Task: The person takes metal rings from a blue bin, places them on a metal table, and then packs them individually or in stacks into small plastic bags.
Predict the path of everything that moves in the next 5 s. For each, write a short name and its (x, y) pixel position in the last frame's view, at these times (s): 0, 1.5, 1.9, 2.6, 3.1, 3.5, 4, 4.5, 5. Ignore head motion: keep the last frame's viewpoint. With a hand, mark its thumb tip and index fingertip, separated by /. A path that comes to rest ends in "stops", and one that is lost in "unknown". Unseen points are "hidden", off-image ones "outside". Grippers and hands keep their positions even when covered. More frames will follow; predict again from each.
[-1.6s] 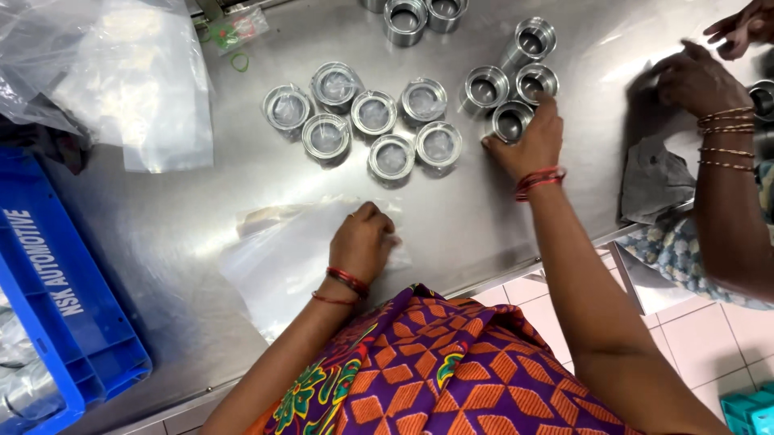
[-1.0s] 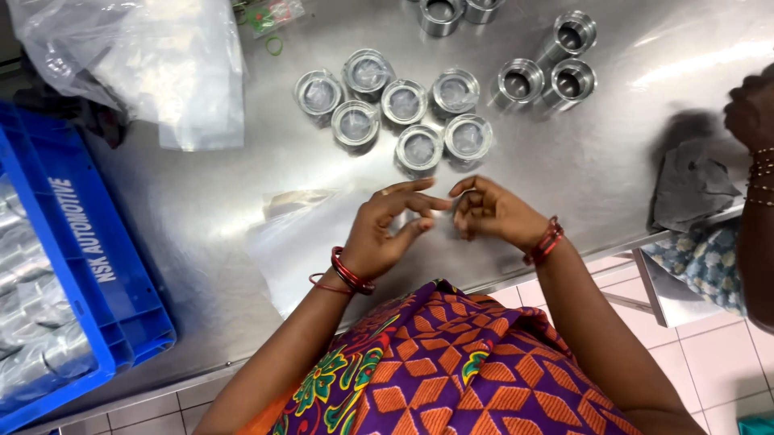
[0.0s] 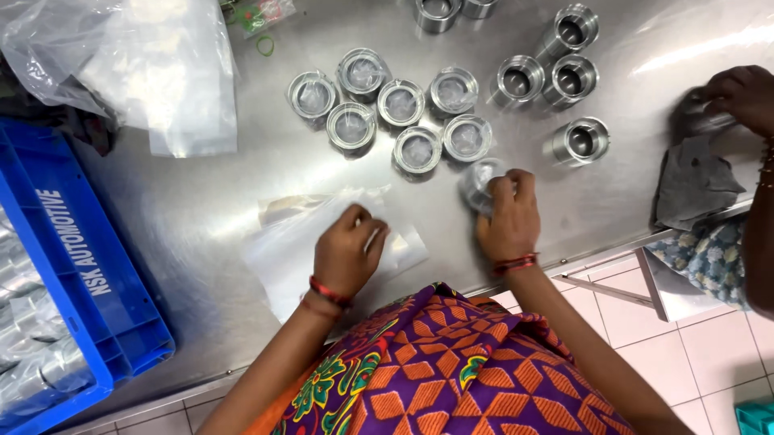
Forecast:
metal ring: (484, 184) (441, 58) stops
metal ring: (580, 140) (416, 218) (487, 195) (478, 179) (478, 179) (478, 179) (478, 179) (478, 179) (470, 211)
metal ring: hidden (600, 128) (600, 128) (502, 228) (449, 241) (413, 230) (460, 208) (474, 207) (468, 208)
bagged metal ring: (416, 151) (416, 151) (416, 151) (416, 151) (416, 151) (416, 151) (416, 151) (455, 162) (438, 156)
bagged metal ring: (466, 138) (466, 138) (466, 138) (466, 138) (466, 138) (466, 138) (466, 138) (455, 143) (445, 148)
left hand: (388, 237)/(384, 224) (412, 233)/(409, 202) (395, 237)/(391, 215) (419, 247)/(410, 243) (440, 245)/(432, 240) (419, 244)/(409, 209) (422, 223)/(411, 176) (472, 181)/(457, 128) (451, 171)/(455, 132)
right hand: (483, 211)/(485, 190) (424, 219)/(433, 203) (481, 214)/(486, 200) (493, 247)/(504, 199) (448, 253)/(440, 205) (423, 230)/(433, 212) (481, 197)/(486, 181) (483, 215)/(514, 158) (476, 232)/(478, 188)

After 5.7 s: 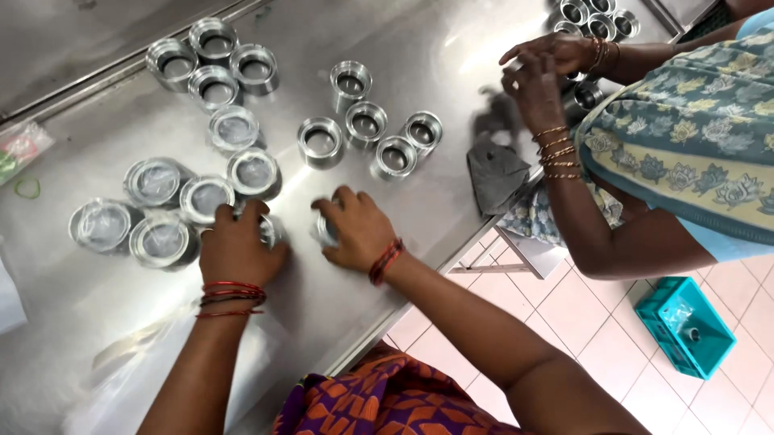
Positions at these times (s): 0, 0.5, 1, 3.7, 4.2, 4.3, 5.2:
metal ring: (327, 226) (177, 355) outside hidden hidden hidden hidden
metal ring: (329, 224) (229, 308) outside hidden hidden hidden hidden
bagged metal ring: (252, 227) (163, 383) outside hidden hidden hidden hidden
bagged metal ring: (259, 230) (183, 359) outside hidden hidden hidden hidden
metal ring: (321, 140) (321, 140) (321, 140) (321, 140) (321, 140) (256, 201) (249, 368)
pile of small plastic bags: (157, 375) (157, 375) (157, 375) (240, 373) outside stops
left hand: (282, 250)/(258, 211) (213, 396)/(140, 344) outside unknown
right hand: (330, 248)/(318, 206) (223, 365)/(175, 281) outside (315, 317)/(301, 312) (302, 212)/(301, 159) (289, 207)/(282, 145) (276, 358)/(264, 318)

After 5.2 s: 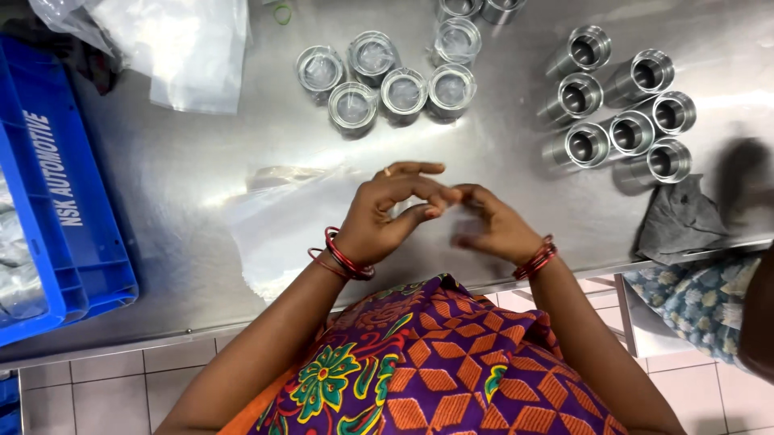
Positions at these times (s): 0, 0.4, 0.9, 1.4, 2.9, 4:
metal ring: (466, 217) (426, 197) (493, 186) (450, 142) stops
metal ring: (583, 144) (583, 144) (583, 144) (541, 184) (445, 216) (493, 108)
metal ring: (630, 132) (630, 132) (630, 132) (630, 132) (630, 132) (476, 216)
left hand: (438, 212)/(436, 207) (414, 219)/(412, 181) (400, 222)/(399, 203) (403, 215)/(402, 214) (435, 224)/(433, 204) (419, 226)/(417, 221)
right hand: (450, 231)/(449, 197) (424, 206)/(439, 191) (471, 199)/(485, 184) (514, 207)/(546, 164) (441, 241)/(442, 210) (467, 236)/(467, 194)

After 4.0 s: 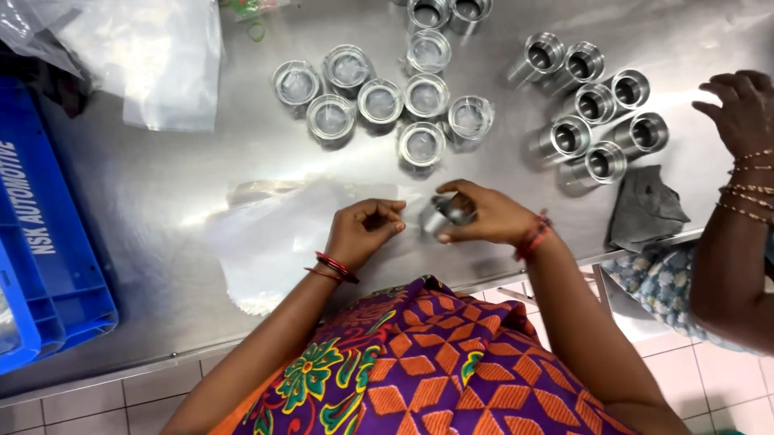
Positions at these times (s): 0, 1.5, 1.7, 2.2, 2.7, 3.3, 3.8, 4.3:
metal ring: (447, 211) (36, 166) outside (22, 151) (50, 152) (43, 144) hidden hidden
metal ring: (566, 138) (566, 138) (566, 138) (566, 138) (566, 138) (566, 138) (566, 138) (498, 150)
left hand: (399, 227)/(396, 223) (63, 166)/(17, 112) (113, 165)/(102, 125) (97, 180)/(99, 132) (49, 176)/(26, 135) (47, 220)/(57, 194) (340, 231)/(350, 214) (362, 228)/(358, 221)
right hand: (445, 233)/(443, 193) (113, 136)/(72, 127) (3, 120)/outside (78, 157)/(28, 129) (82, 145)/(64, 148) (155, 217)/(111, 212) (457, 177)/(456, 150) (481, 180)/(507, 135)

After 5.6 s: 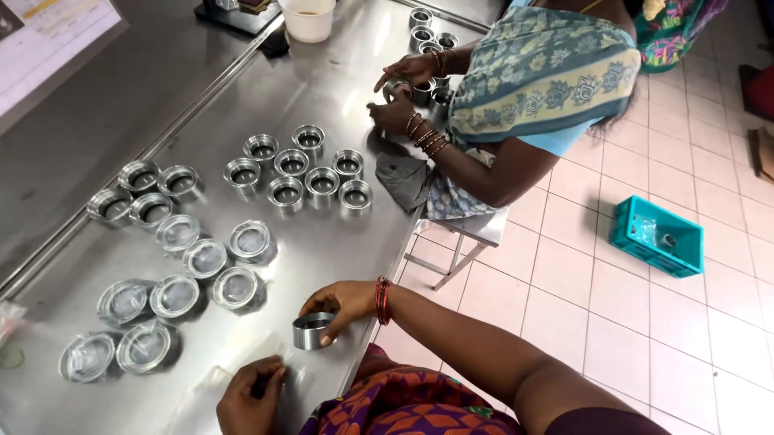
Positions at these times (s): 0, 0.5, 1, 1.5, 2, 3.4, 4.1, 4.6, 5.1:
metal ring: (236, 289) (236, 289) (236, 289) (236, 289) (236, 289) (236, 289) (235, 316) (229, 308) (149, 369)
metal ring: (314, 329) (299, 326) (259, 371) (266, 377) (259, 291) stops
metal ring: (354, 196) (354, 196) (354, 196) (354, 196) (354, 196) (276, 353) (246, 291) (237, 286) (179, 321)
bagged metal ring: (87, 358) (87, 358) (87, 358) (87, 358) (87, 358) (87, 358) (87, 358) (84, 367) (113, 420)
bagged metal ring: (145, 347) (145, 347) (145, 347) (145, 347) (145, 347) (145, 347) (137, 380) (75, 377) outside
left hand: (281, 371)/(277, 368) (270, 368)/(263, 365) (244, 369)/(237, 368) (265, 385)/(258, 371) outside/(255, 433) (254, 384)/(246, 370) (181, 365)/(114, 368) (109, 368)/(56, 348) outside
right hand: (328, 345)/(300, 320) (319, 330)/(293, 310) (292, 382)/(244, 345) (288, 382)/(271, 362) (304, 303)/(299, 256) (279, 378)/(260, 359) (246, 333)/(224, 307) (235, 337)/(199, 296) (154, 417)/(108, 379)

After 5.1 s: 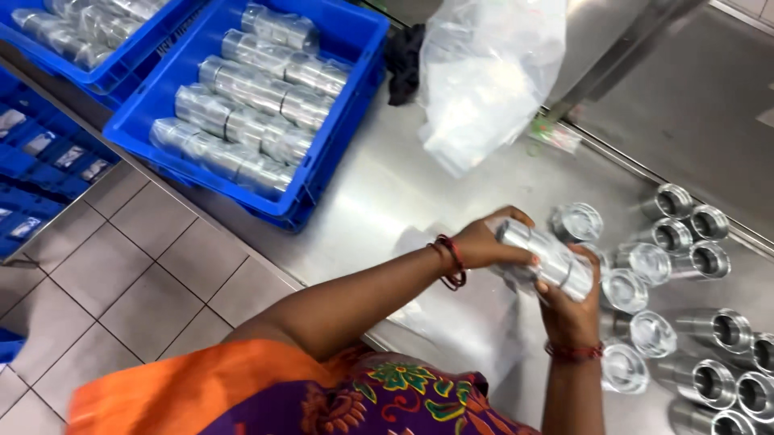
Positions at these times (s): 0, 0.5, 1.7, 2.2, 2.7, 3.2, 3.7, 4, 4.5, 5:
metal ring: (556, 266) (392, 54) (373, 63) hidden hidden hidden hidden hidden hidden hidden
metal ring: (651, 332) (651, 332) (651, 332) (651, 332) (610, 283) (575, 243) stops
metal ring: (623, 367) (623, 367) (623, 367) (612, 362) (581, 311) (553, 273) stops
metal ring: (577, 279) (412, 55) (388, 65) hidden hidden hidden hidden hidden hidden hidden
bagged metal ring: (536, 250) (376, 56) (359, 62) hidden hidden hidden hidden hidden hidden hidden
bagged metal ring: (515, 237) (344, 47) hidden hidden hidden hidden hidden hidden hidden hidden
metal ring: (708, 382) (708, 382) (708, 382) (708, 382) (708, 382) (658, 366) (533, 375) (530, 369) (504, 340) (562, 314)
bagged metal ring: (624, 290) (624, 290) (624, 290) (624, 290) (570, 259) (538, 232) stops
left hand: (526, 260)/(527, 225) (374, 101)/(384, 35) (345, 71)/(355, 67) (440, 298)/(467, 287) (458, 361)/(475, 353) (467, 357)/(469, 356) (485, 333)/(488, 328) (521, 348)/(525, 345) (492, 336)/(505, 327) (445, 330)/(458, 330)
right hand: (542, 285)/(572, 250) (392, 95)/(430, 39) (387, 114)/(389, 101) (569, 363)/(651, 376) (527, 316)/(609, 282) (601, 344)/(680, 360) (517, 378)/(534, 351) (509, 374)/(527, 338) (498, 358)/(518, 343) (565, 362)/(619, 364)

